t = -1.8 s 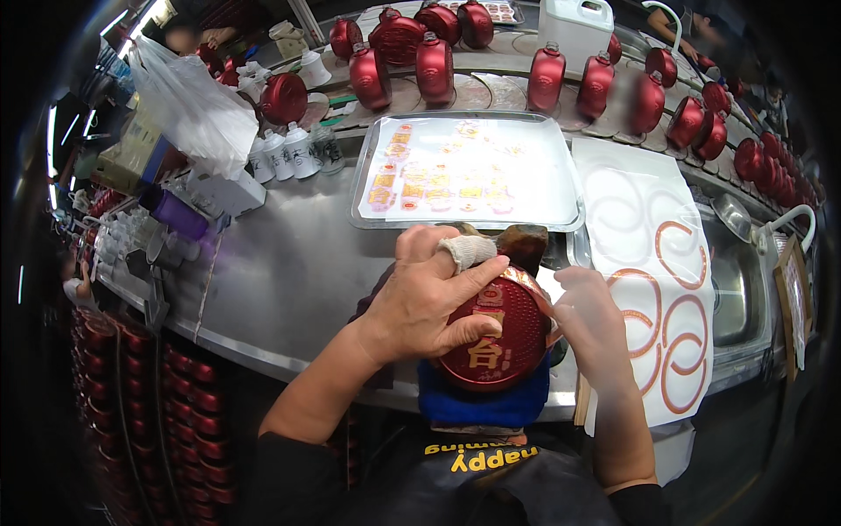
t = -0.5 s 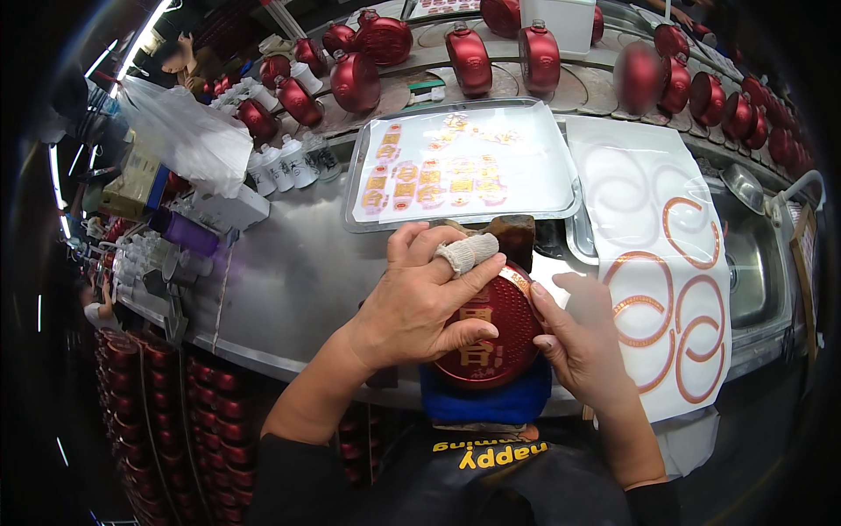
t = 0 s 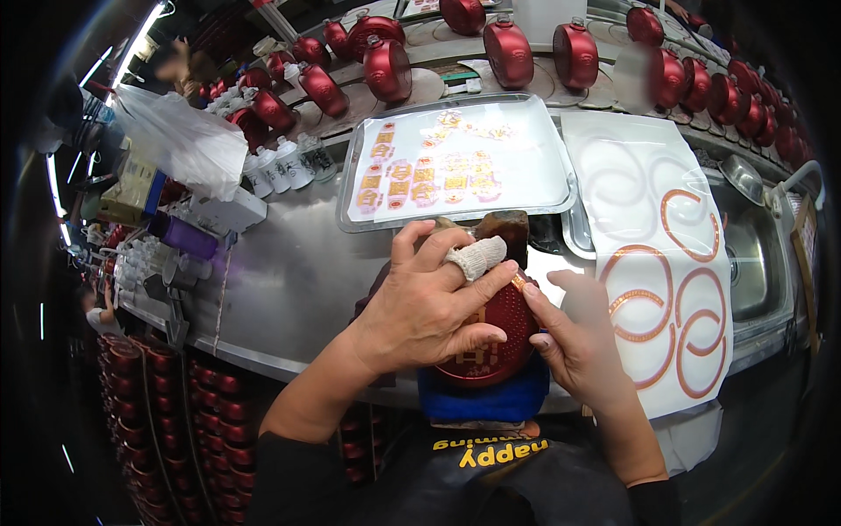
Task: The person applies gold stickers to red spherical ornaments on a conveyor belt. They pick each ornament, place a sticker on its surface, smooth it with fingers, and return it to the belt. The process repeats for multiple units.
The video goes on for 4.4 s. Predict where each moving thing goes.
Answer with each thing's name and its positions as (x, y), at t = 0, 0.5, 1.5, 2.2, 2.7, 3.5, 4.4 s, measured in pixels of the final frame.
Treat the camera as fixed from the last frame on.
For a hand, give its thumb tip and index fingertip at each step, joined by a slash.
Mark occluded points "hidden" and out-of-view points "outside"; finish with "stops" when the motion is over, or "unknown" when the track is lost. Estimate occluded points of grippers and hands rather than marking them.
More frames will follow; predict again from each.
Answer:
round red bottle with gold characters: (481, 329) (485, 331) (472, 312) (471, 311) (470, 310) (474, 310) (484, 309)
gold ring sticker: (520, 281) (535, 307) (480, 261) (477, 257) (474, 249) stops
left hand: (502, 338)/(508, 264) (519, 363)/(530, 288) (527, 379)/(537, 308) (520, 397)/(542, 348) (483, 380)/(505, 361) (486, 380)/(462, 341) (448, 370)/(433, 367)
right hand: (530, 340)/(528, 291) (556, 360)/(558, 335) (565, 345)/(559, 303) (566, 341)/(554, 300) (548, 371)/(522, 340) (513, 351)/(542, 280) (506, 365)/(547, 280)

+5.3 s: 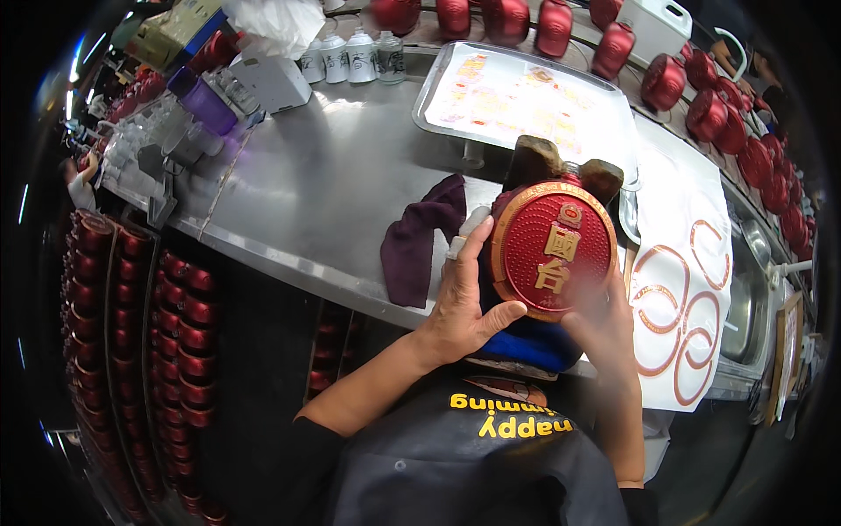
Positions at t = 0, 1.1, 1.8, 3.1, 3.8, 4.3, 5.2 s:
left hand: (524, 314)/(481, 220) (518, 305)/(487, 268) (514, 308)/(494, 284) (519, 296)/(482, 241) (515, 296)/(487, 239) (504, 295)/(487, 238) (520, 306)/(483, 237)

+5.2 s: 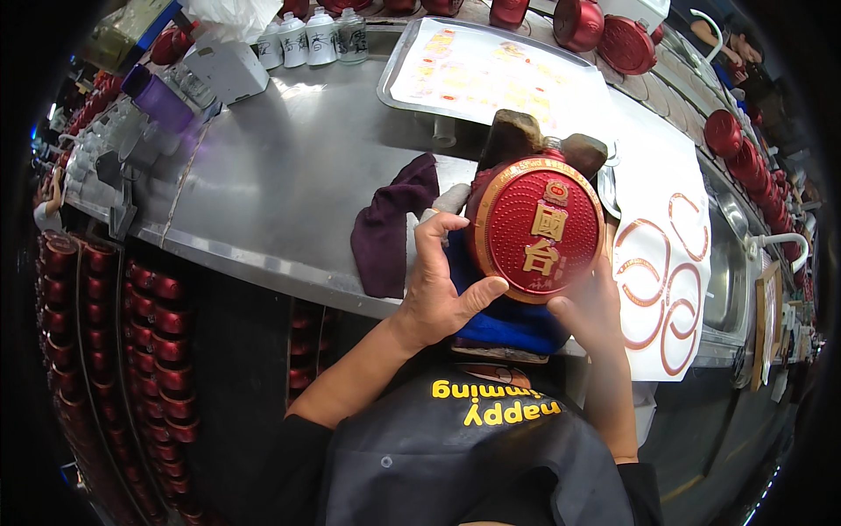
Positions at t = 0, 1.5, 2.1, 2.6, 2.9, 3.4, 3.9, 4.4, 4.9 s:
left hand: (504, 289)/(460, 219) (492, 280)/(463, 196) (516, 299)/(457, 194) (502, 282)/(464, 195) (497, 278)/(469, 194) (490, 256)/(470, 189) (494, 270)/(463, 195) (512, 291)/(462, 198) (506, 281)/(464, 200)

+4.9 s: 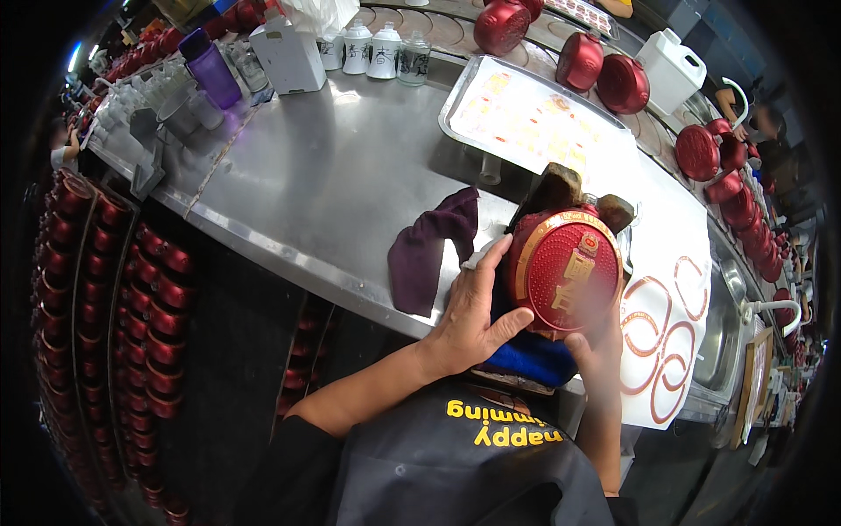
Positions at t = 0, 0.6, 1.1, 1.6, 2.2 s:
left hand: (531, 315)/(504, 237) (532, 292)/(502, 224) (524, 289)/(509, 228) (524, 252)/(521, 220) (521, 298)/(501, 228)

